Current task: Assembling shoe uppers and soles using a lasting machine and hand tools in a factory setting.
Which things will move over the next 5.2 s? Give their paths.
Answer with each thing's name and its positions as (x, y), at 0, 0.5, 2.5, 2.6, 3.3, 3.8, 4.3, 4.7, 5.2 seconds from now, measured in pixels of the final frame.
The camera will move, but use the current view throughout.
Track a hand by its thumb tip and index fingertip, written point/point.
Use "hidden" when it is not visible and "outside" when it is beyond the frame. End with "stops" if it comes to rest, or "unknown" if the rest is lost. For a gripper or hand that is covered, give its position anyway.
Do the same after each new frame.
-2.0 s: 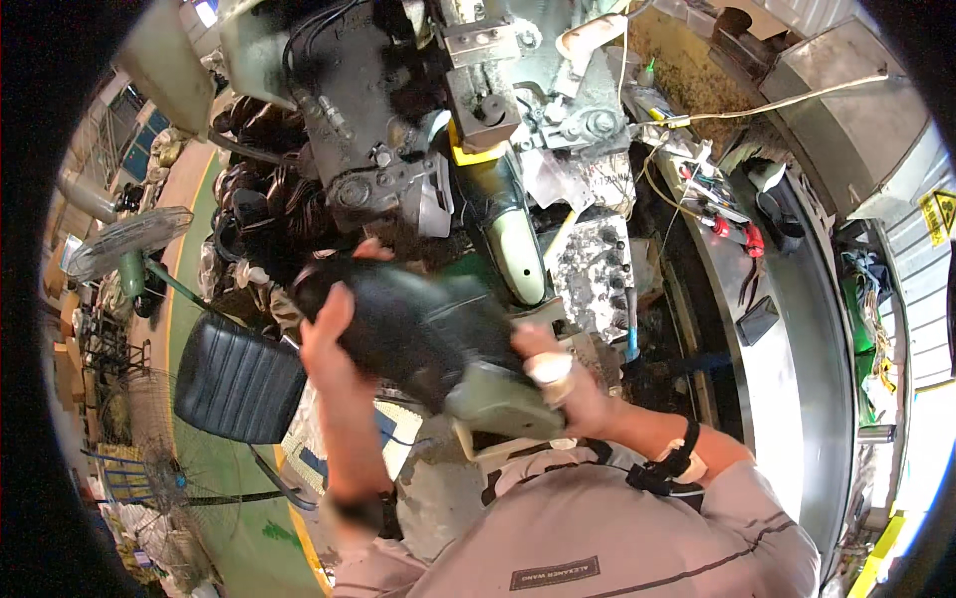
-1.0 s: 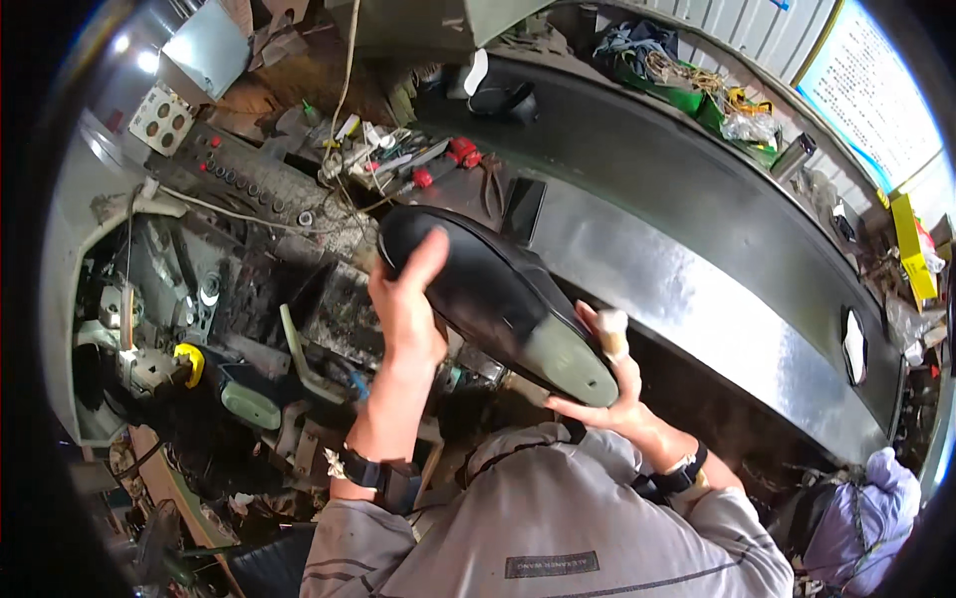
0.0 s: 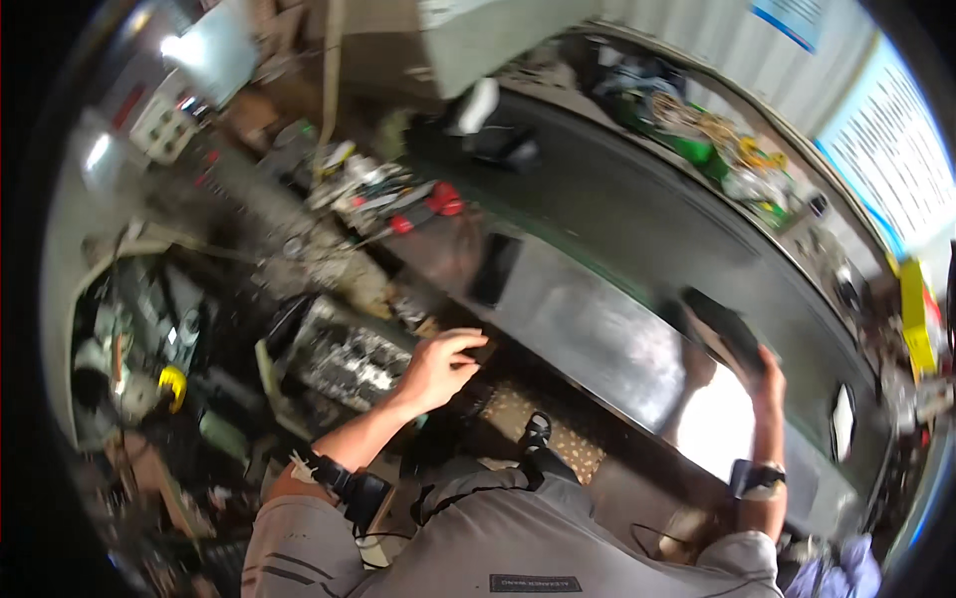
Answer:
black loafer on green last: (726, 335) (781, 359) stops
black loafer on green last: (218, 429) (218, 429) (515, 357) (518, 354) (718, 308) (759, 332) stops
black leather shoe upper: (503, 145) (503, 145) (503, 145) (503, 145) (503, 145) (634, 282) (641, 332) (668, 325) (617, 360)
green shoe last with insole: (476, 106) (476, 106) (476, 106) (476, 106) (476, 106) (476, 106) (519, 140) (593, 273) (595, 324)
left hand: (477, 370)/(487, 342) (362, 476)/(361, 462) (446, 274)/(464, 273) (449, 273)/(467, 273) (550, 220)/(536, 195) (608, 199)/(602, 194) (503, 169)/(499, 136) (576, 336)/(599, 334) (612, 251)/(625, 285)
right hand: (763, 350)/(756, 347) (599, 284)/(603, 269) (538, 426)/(575, 347) (542, 419)/(578, 344) (756, 327)/(747, 324) (662, 272)/(656, 282) (678, 363)/(659, 346) (695, 384)/(685, 361) (627, 405)/(634, 400)

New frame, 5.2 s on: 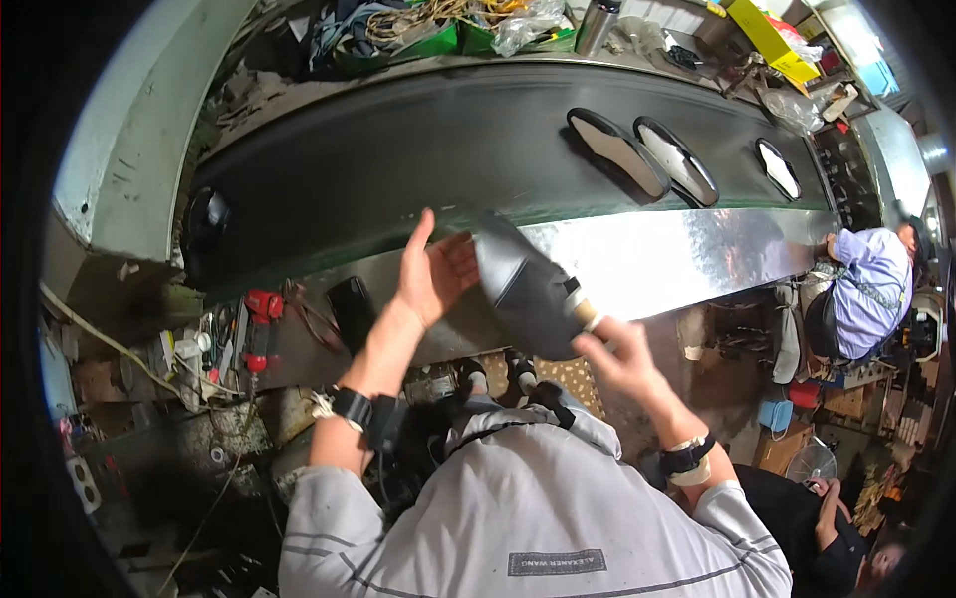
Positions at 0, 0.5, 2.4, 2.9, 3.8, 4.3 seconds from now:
black leather shoe upper: (526, 287) (482, 279) (350, 572) (307, 576) (309, 566) (310, 562)
green shoe last with insole: (479, 290) (521, 323) outside outside outside outside
left hand: (433, 216)/(474, 233) (434, 221)/(430, 227) outside outside outside outside
right hand: (577, 340)/(578, 327) (511, 351)/(538, 301) outside outside outside/(296, 588) outside/(293, 581)

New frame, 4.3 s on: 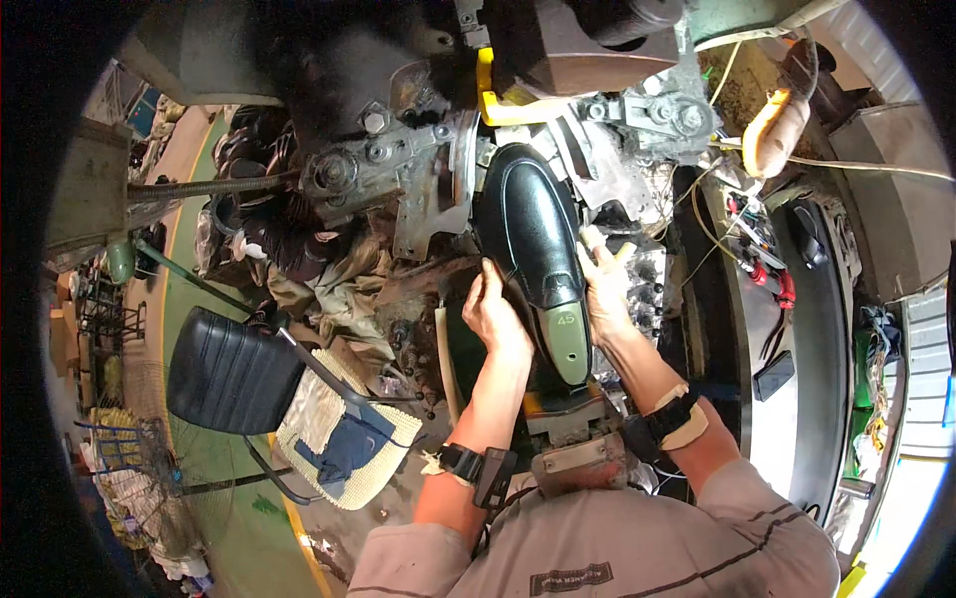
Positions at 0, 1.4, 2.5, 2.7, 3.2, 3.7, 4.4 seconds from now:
black leather shoe upper: (530, 232) (533, 225) (531, 231) (541, 224) (537, 224) (536, 214) (523, 210)
left hand: (486, 260)/(501, 265) (488, 258)/(513, 254) (484, 249)/(511, 241) (462, 267)/(477, 264) (446, 410)/(445, 404) (449, 307)/(463, 298) (499, 263)/(517, 253)
right hand: (578, 244)/(579, 226) (581, 250)/(580, 236) (578, 240)/(570, 242) (592, 250)/(580, 247) (587, 265)/(552, 267) (581, 262)/(548, 269) (583, 258)/(539, 270)

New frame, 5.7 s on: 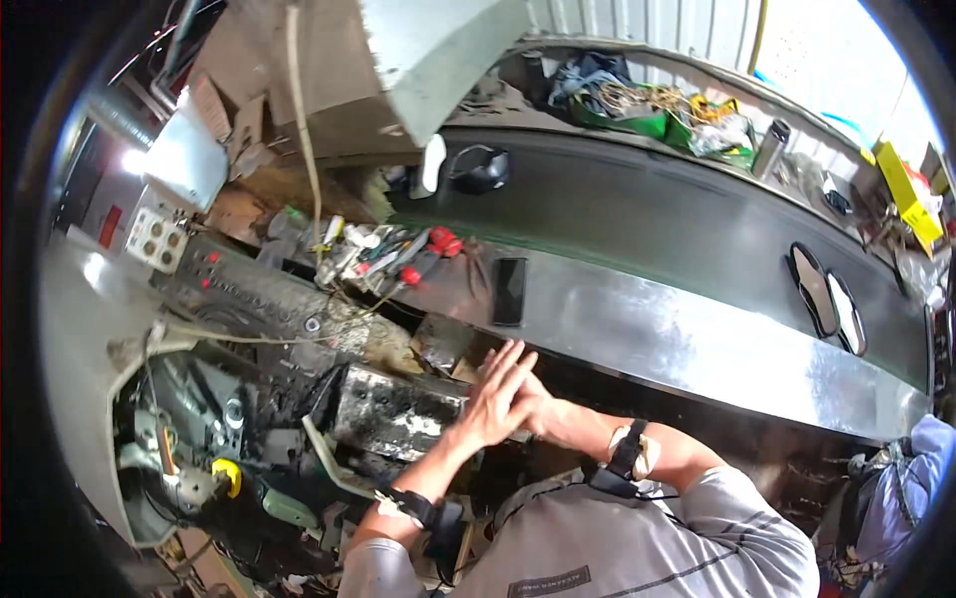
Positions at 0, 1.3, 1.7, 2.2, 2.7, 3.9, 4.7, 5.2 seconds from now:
black leather shoe upper: (480, 169) (597, 252) (645, 294) (698, 291) (660, 326) (628, 351) (427, 425) (292, 477)
green shoe last with insole: (429, 164) hidden hidden (616, 251) hidden (647, 398) (466, 493) (322, 527)
left hand: (535, 389)/(527, 351) (467, 171)/(447, 164) (449, 181)/(441, 172) (593, 301)/(616, 287) (635, 248)/(648, 275) (627, 299)/(610, 299) (322, 383)/(336, 383) (272, 522)/(279, 505)
right hand: (510, 358)/(486, 368) (630, 238)/(628, 252) (677, 299)/(673, 308) (736, 346)/(716, 328) (688, 374)/(697, 359) (634, 425)/(662, 377) (436, 406)/(437, 406) (293, 471)/(290, 470)

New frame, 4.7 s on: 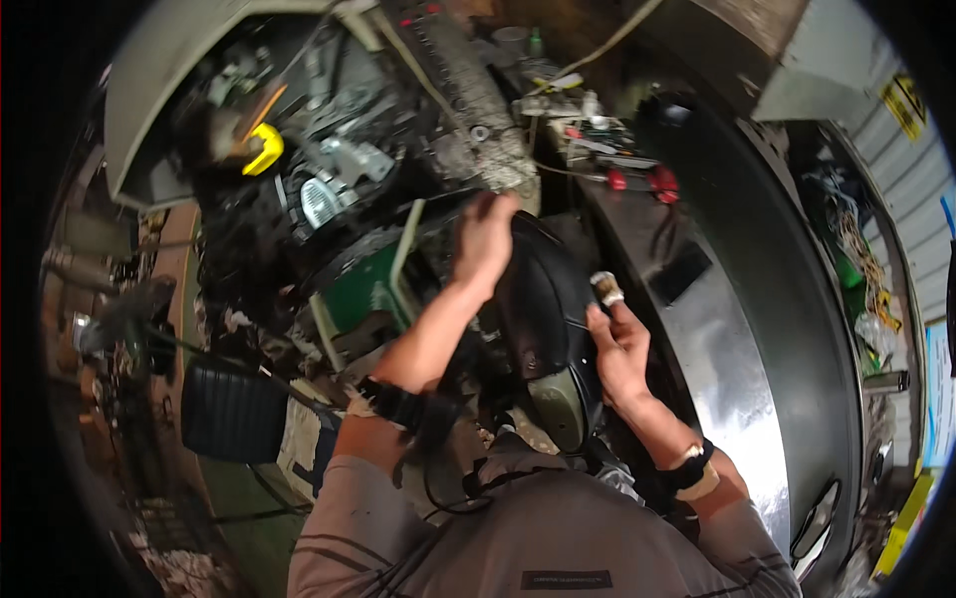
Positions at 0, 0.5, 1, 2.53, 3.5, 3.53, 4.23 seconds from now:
black leather shoe upper: (541, 311) (342, 246) (353, 216) (364, 222) (356, 214) (357, 210) (337, 208)
green shoe last with insole: (557, 407) (363, 319) (365, 283) (390, 300) (381, 287) (383, 284) (364, 278)
left hand: (510, 196)/(512, 207) (300, 272)/(324, 263) (318, 245)/(334, 239) (302, 294)/(313, 295) (309, 340)/(303, 337) (295, 334)/(291, 334) (326, 253)/(351, 244)
right hand: (596, 311)/(592, 311) (376, 243)/(371, 239) (379, 216)/(383, 211) (412, 218)/(421, 218) (390, 224)/(380, 243) (393, 220)/(383, 239) (392, 223)/(370, 237)

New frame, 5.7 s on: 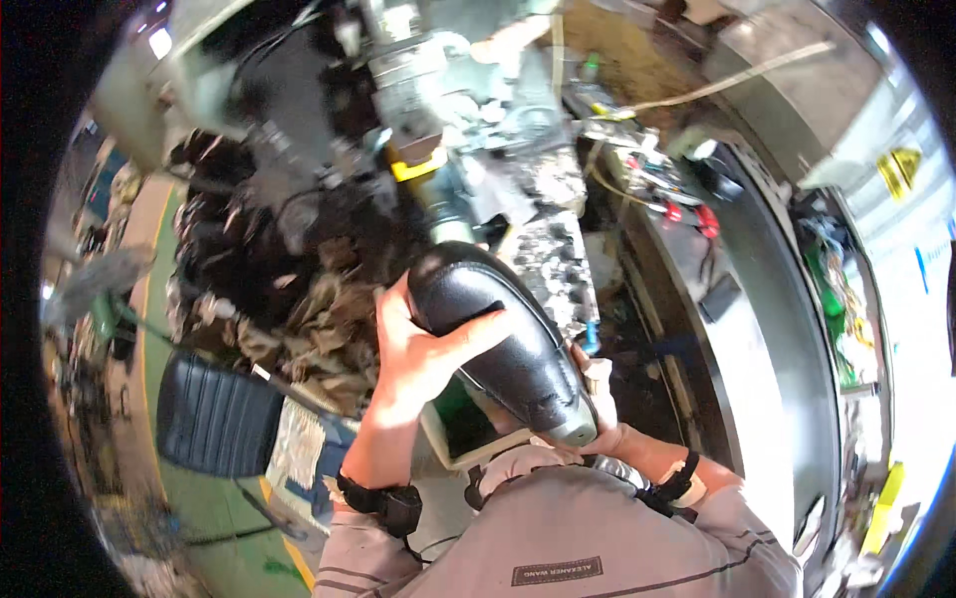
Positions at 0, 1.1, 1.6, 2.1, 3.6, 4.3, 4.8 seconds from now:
black leather shoe upper: (485, 326) (773, 403) (799, 465) (808, 469) stops
green shoe last with insole: (568, 425) (790, 416) (800, 465) (808, 469) stops
black leather shoe upper: (438, 194) (438, 194) (438, 194) (438, 194) (688, 330) (780, 362) (776, 369)
green shoe last with insole: (453, 233) (453, 233) (453, 233) (453, 233) (724, 410) (785, 366) (783, 371)
left hand: (509, 317)/(488, 267) (745, 359)/(735, 361) (598, 406)/(603, 398) (659, 405)/(661, 393) (720, 291)/(705, 257) (802, 292)/(812, 307) (806, 299)/(807, 310)
right hand: (532, 434)/(560, 347) (776, 431)/(774, 425) (805, 492)/(810, 496) (648, 336)/(636, 330) (669, 420)/(736, 383) (774, 403)/(756, 389) (813, 347)/(789, 331)

